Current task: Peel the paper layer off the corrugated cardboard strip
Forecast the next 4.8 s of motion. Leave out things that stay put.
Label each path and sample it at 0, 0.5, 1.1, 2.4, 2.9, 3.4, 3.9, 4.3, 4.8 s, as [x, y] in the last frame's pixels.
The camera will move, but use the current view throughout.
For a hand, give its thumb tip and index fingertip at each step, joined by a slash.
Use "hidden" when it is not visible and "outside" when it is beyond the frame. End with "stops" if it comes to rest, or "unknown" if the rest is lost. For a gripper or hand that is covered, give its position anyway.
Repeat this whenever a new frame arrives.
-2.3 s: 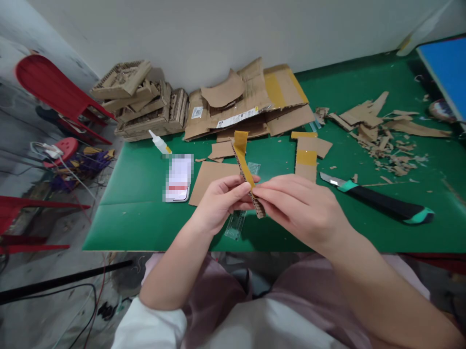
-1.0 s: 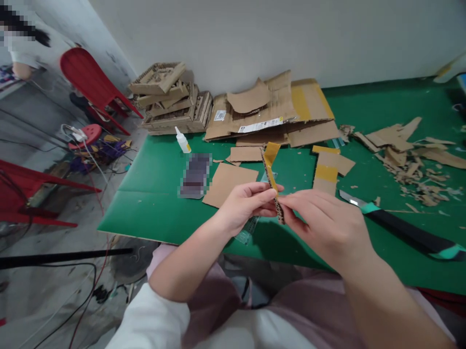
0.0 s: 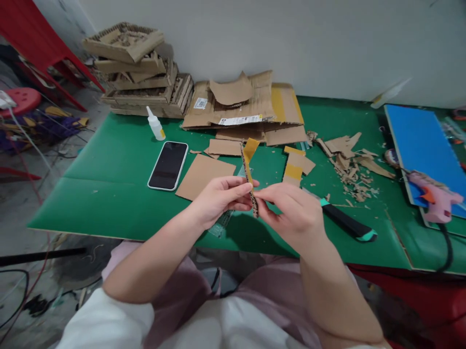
left hand: [258, 186]/[258, 186] [259, 186]/[259, 186] [256, 185]/[260, 184] [258, 186]/[258, 185] [258, 187]/[259, 188] [257, 187]/[258, 185] [258, 188]/[256, 185] [259, 188]/[257, 191] [259, 192]/[252, 198]

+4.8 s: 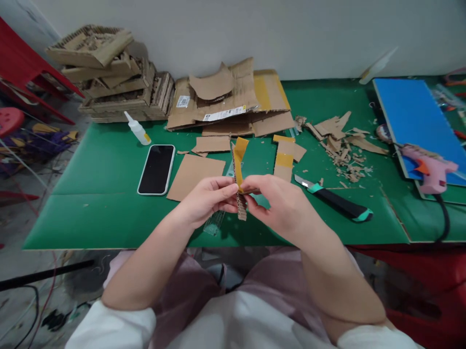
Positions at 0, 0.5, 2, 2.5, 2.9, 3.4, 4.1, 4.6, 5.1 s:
corrugated cardboard strip with yellow tape: [239, 178] [240, 179] [238, 178] [239, 180] [235, 177] [236, 177] [235, 182] [234, 169] [235, 172]
left hand: [243, 188]/[240, 194] [241, 188]/[245, 189] [242, 190]/[244, 189] [241, 190]/[242, 193] [239, 184]/[245, 183] [212, 160]/[215, 167] [177, 154]/[151, 136] [239, 185]/[236, 163] [244, 202]/[244, 169]
right hand: [249, 194]/[242, 190] [246, 196]/[241, 192] [244, 195]/[239, 196] [253, 195]/[238, 193] [244, 208]/[234, 188] [254, 190]/[245, 189] [247, 189]/[241, 189] [242, 189]/[234, 186] [245, 197]/[234, 191]

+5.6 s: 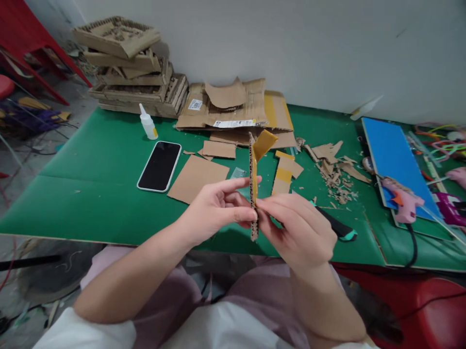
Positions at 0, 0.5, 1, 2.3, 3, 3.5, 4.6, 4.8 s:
left hand: [265, 218]/[264, 180] [260, 213]/[261, 180] [260, 212]/[263, 183] [258, 216]/[261, 179] [261, 217]/[257, 177] [251, 205]/[254, 174] [260, 217]/[257, 177] [258, 219]/[257, 179]
right hand: [257, 209]/[255, 207] [260, 208]/[253, 203] [261, 206]/[256, 208] [256, 203]/[256, 206] [253, 204]/[252, 205] [261, 210]/[257, 195] [258, 205]/[252, 202] [254, 208]/[251, 206]

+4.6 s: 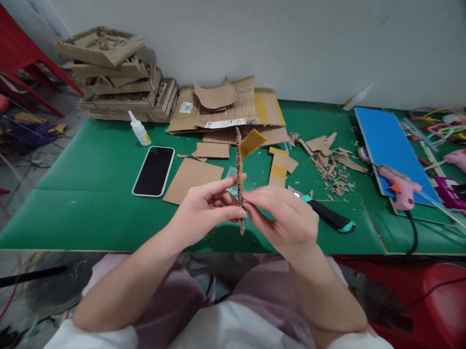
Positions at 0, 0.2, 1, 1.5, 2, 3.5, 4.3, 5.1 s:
corrugated cardboard strip with yellow tape: [240, 180] [241, 181] [248, 171] [252, 173] [244, 172] [241, 174] [236, 181] [238, 174]
left hand: [249, 215]/[247, 176] [248, 218]/[247, 178] [246, 204]/[253, 204] [238, 201]/[240, 209] [237, 201]/[241, 211] [237, 198]/[239, 211] [238, 202]/[236, 217] [235, 201]/[240, 198]
right hand: [247, 204]/[241, 202] [244, 207]/[241, 205] [247, 196]/[243, 194] [248, 194]/[245, 190] [249, 194]/[243, 190] [247, 195]/[239, 193] [247, 194]/[245, 197] [241, 196]/[237, 196]

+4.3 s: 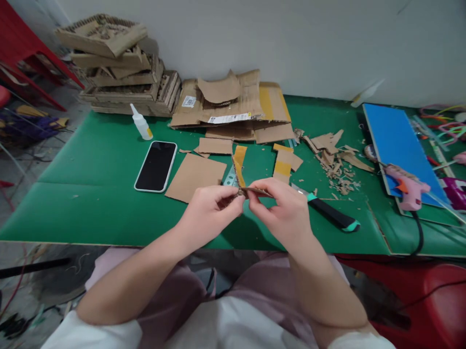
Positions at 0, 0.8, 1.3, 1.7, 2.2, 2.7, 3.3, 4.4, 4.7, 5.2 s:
corrugated cardboard strip with yellow tape: [240, 177] [243, 170] [247, 171] [252, 169] [252, 171] [248, 170] [250, 172] [250, 167] stops
left hand: [242, 199]/[240, 214] [239, 197]/[244, 194] [238, 196]/[243, 182] [239, 196]/[243, 175] [239, 198]/[246, 177] [239, 197]/[248, 179] [243, 198]/[255, 181] [242, 200]/[244, 174] stops

